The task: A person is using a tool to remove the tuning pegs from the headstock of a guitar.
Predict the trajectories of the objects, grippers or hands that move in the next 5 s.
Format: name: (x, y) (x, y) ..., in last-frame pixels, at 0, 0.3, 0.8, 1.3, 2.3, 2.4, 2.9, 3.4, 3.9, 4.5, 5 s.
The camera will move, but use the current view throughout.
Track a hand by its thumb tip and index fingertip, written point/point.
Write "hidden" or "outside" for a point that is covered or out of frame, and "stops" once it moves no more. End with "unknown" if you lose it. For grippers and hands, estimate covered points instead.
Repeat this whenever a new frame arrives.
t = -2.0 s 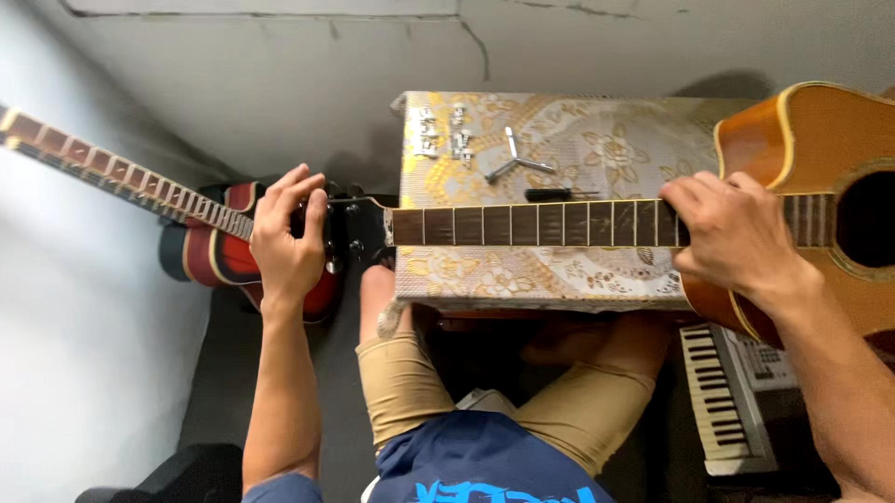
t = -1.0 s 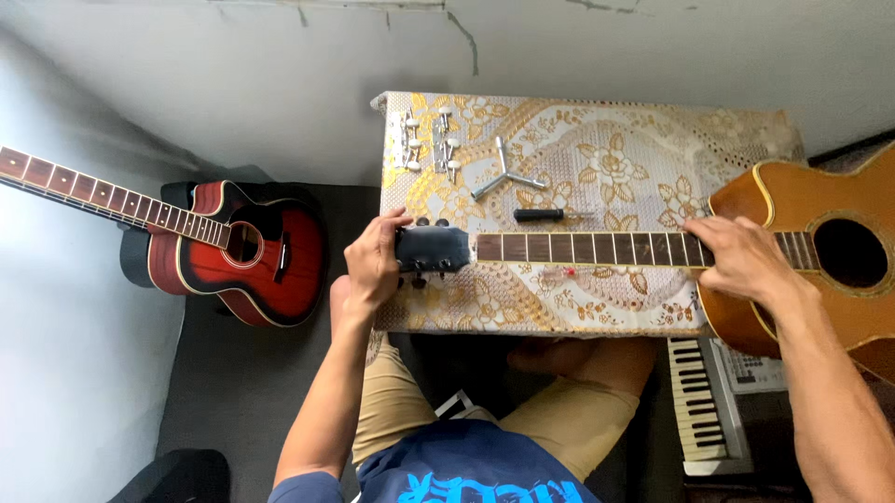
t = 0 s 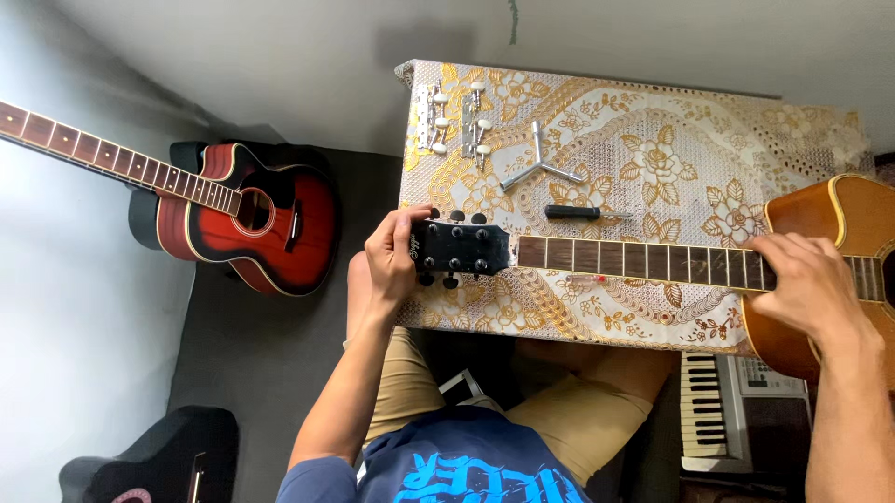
orange-brown acoustic guitar: (843, 275) (838, 277) (812, 271) (812, 275) (819, 263) (824, 261) (822, 265) (809, 263) (815, 270) (793, 265) (799, 269)
left hand: (400, 218)/(428, 215) (402, 216)/(419, 209) (414, 227)/(418, 209) (416, 228)/(419, 210) (430, 239)/(418, 213) (429, 238)/(419, 212) (420, 232)/(402, 212) (428, 231)/(427, 215) (440, 235)/(436, 223) (429, 231)/(423, 222) (425, 238)/(397, 207)
right hand: (758, 298)/(744, 244) (747, 296)/(735, 236) (700, 293)/(701, 231) (705, 255)/(706, 233) (614, 296)/(608, 286) (610, 294)/(606, 280) (600, 292)/(602, 288) (606, 291)/(607, 286) (604, 294)/(607, 285) (602, 292)/(605, 286) (620, 263)/(617, 258)

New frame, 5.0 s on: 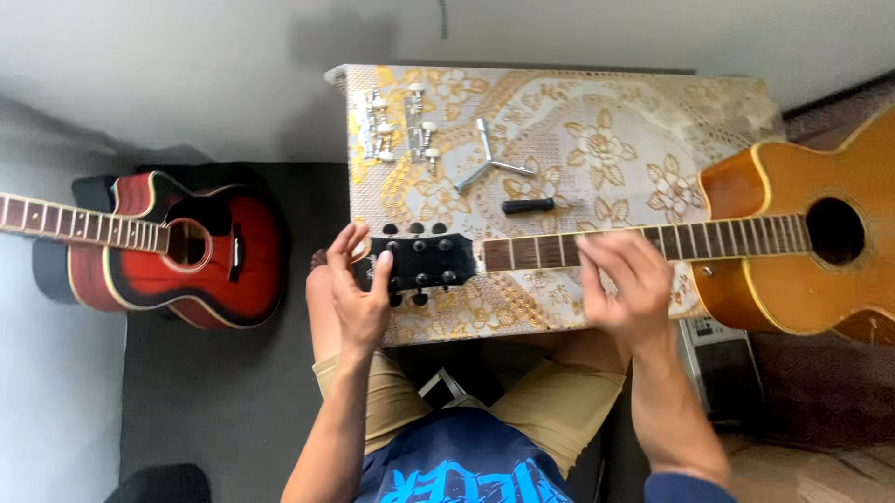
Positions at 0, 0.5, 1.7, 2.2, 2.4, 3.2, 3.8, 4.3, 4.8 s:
silver Y-shaped socket wrench: (491, 162) (491, 160) (490, 215) (449, 232) (444, 231) (421, 221) (433, 226) (437, 252) (548, 214)
left hand: (384, 254)/(349, 225) (362, 247)/(348, 221) (440, 244)/(440, 215) (467, 282)/(472, 258) (450, 266)/(453, 255) (442, 239)/(448, 232) (446, 237)/(455, 238) (455, 253)/(463, 249) (376, 285)/(370, 265)
right hand: (583, 253)/(579, 249) (533, 198)/(531, 188) (548, 209)/(548, 211) (491, 224)/(491, 226) (489, 232)/(486, 229) (536, 224)/(529, 217) (522, 235)/(534, 182) (455, 245)/(471, 247) (540, 227)/(549, 216)

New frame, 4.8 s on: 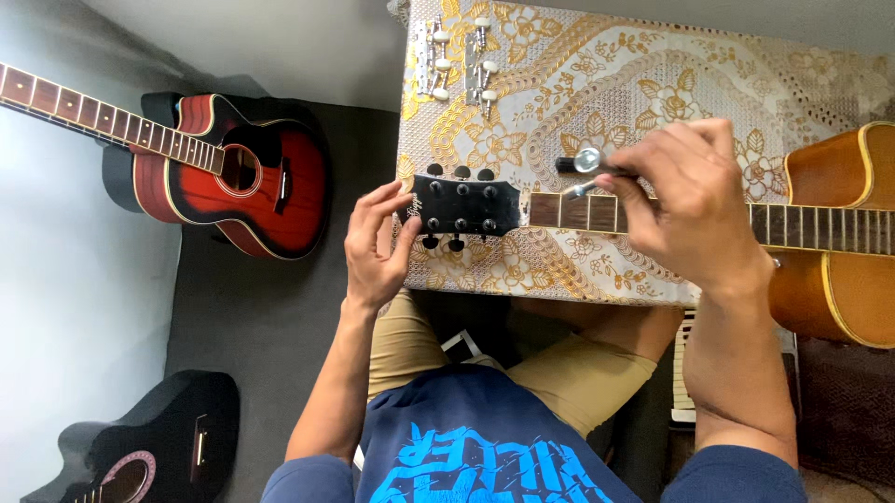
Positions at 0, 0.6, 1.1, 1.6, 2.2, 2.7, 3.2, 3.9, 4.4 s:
silver Y-shaped socket wrench: (604, 170) (595, 173) (499, 205) (469, 217) (464, 221) (459, 224) (458, 226) (456, 224) (440, 226)
left hand: (413, 219)/(409, 198) (436, 222)/(434, 216) (477, 226)/(466, 220) (474, 224)/(473, 213) (470, 230)/(471, 218) (466, 232)/(470, 222) (467, 231)/(469, 221) (476, 227)/(472, 220) (473, 225)/(468, 221)
right hand: (594, 176)/(606, 164) (587, 174)/(605, 173) (503, 199)/(514, 192) (475, 206)/(490, 206) (471, 210)/(480, 210) (462, 216)/(475, 215) (463, 214)/(471, 215) (461, 221)/(471, 217) (468, 222)/(452, 207)

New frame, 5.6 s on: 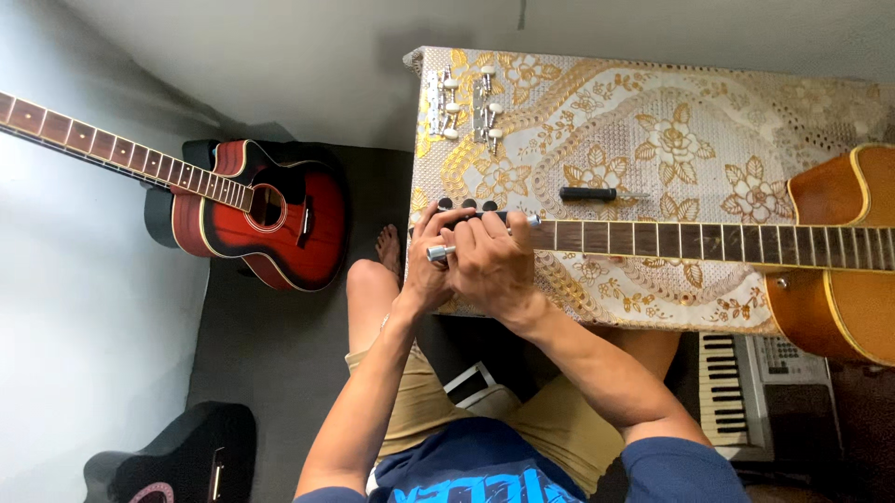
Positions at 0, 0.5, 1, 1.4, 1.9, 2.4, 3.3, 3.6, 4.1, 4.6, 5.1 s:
orange-brown acoustic guitar: (825, 246) (826, 244) (818, 243) (811, 240) (812, 240) (826, 246) (835, 251) (830, 246) (843, 250) (841, 242) (840, 237)
silver Y-shaped socket wrench: (450, 250) (449, 252) (453, 255) (450, 252) (448, 253) (453, 262) (475, 240) (477, 238) (479, 239) (480, 231) (474, 233)
left hand: (462, 239)/(480, 244) (466, 240)/(482, 239) (481, 249)/(481, 236) (479, 249)/(480, 233) (478, 249)/(480, 234) (472, 247)/(476, 234) (488, 252)/(491, 249) (485, 251)/(491, 242) (482, 254)/(481, 264) (474, 244)/(483, 238) (489, 247)/(485, 248)
right hand: (443, 232)/(463, 243) (442, 233)/(466, 244) (446, 230)/(463, 244) (441, 231)/(460, 244) (438, 230)/(460, 244) (442, 241)/(458, 250) (468, 246)/(466, 233) stops

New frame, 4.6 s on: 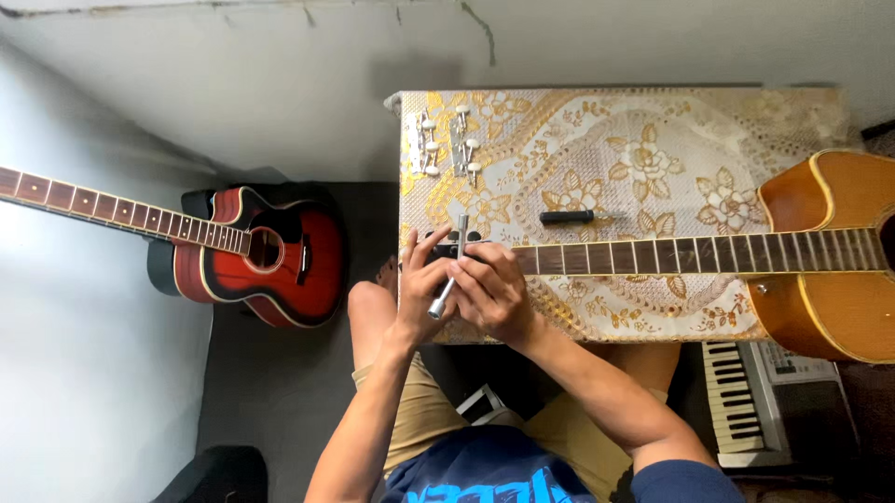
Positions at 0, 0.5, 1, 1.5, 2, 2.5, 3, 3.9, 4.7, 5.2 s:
silver Y-shaped socket wrench: (459, 265) (453, 267) (452, 263) (451, 271) (462, 269) (437, 269) (441, 296) (464, 273) stops
left hand: (457, 275)/(465, 269) (472, 277)/(468, 278) (475, 281)/(469, 280) (470, 278)/(465, 282) (474, 282)/(476, 285) (468, 281)/(465, 277) (466, 281)/(462, 279) (472, 280)/(475, 279) stops
right hand: (446, 276)/(447, 268) (445, 276)/(444, 269) (448, 271)/(452, 264) (451, 275)/(451, 270) (503, 265)/(483, 247) (452, 267)/(451, 260) (450, 274)/(445, 272) (462, 289)/(453, 273) (462, 270)/(451, 271) (456, 279)/(449, 275)

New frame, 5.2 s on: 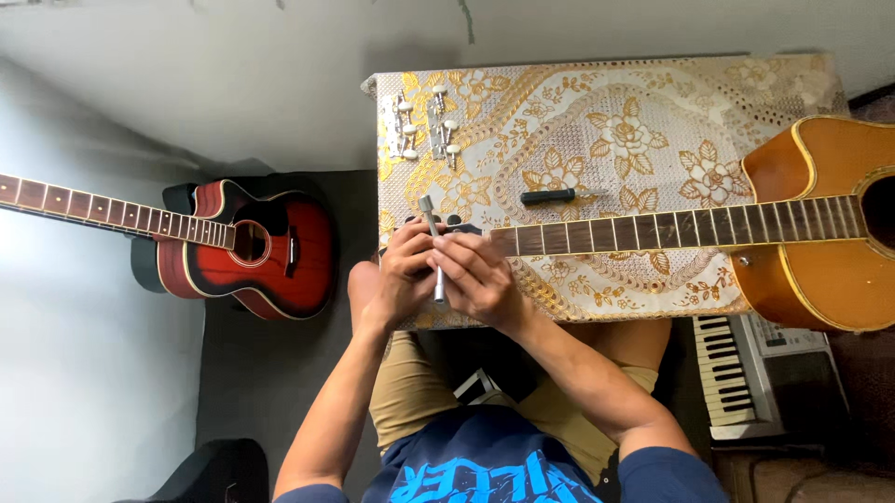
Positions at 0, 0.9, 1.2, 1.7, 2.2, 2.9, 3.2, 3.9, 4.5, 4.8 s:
orange-brown acoustic guitar: (779, 221) (769, 220) (766, 222) (770, 228) (777, 228) (767, 228) (769, 227) (759, 234) stops
silver Y-shaped socket wrench: (438, 249) (433, 254) (441, 258) (439, 259) (440, 257) (438, 256) (441, 261) (441, 255) (440, 253) (466, 240)
right hand: (429, 259)/(420, 254) (436, 256)/(434, 252) (439, 252)/(434, 254) (439, 257)/(435, 249) (432, 260)/(444, 261) (432, 257)/(437, 257) (438, 261)/(436, 259) (437, 264)/(446, 261) (442, 261)/(437, 262) (460, 247)/(455, 251)

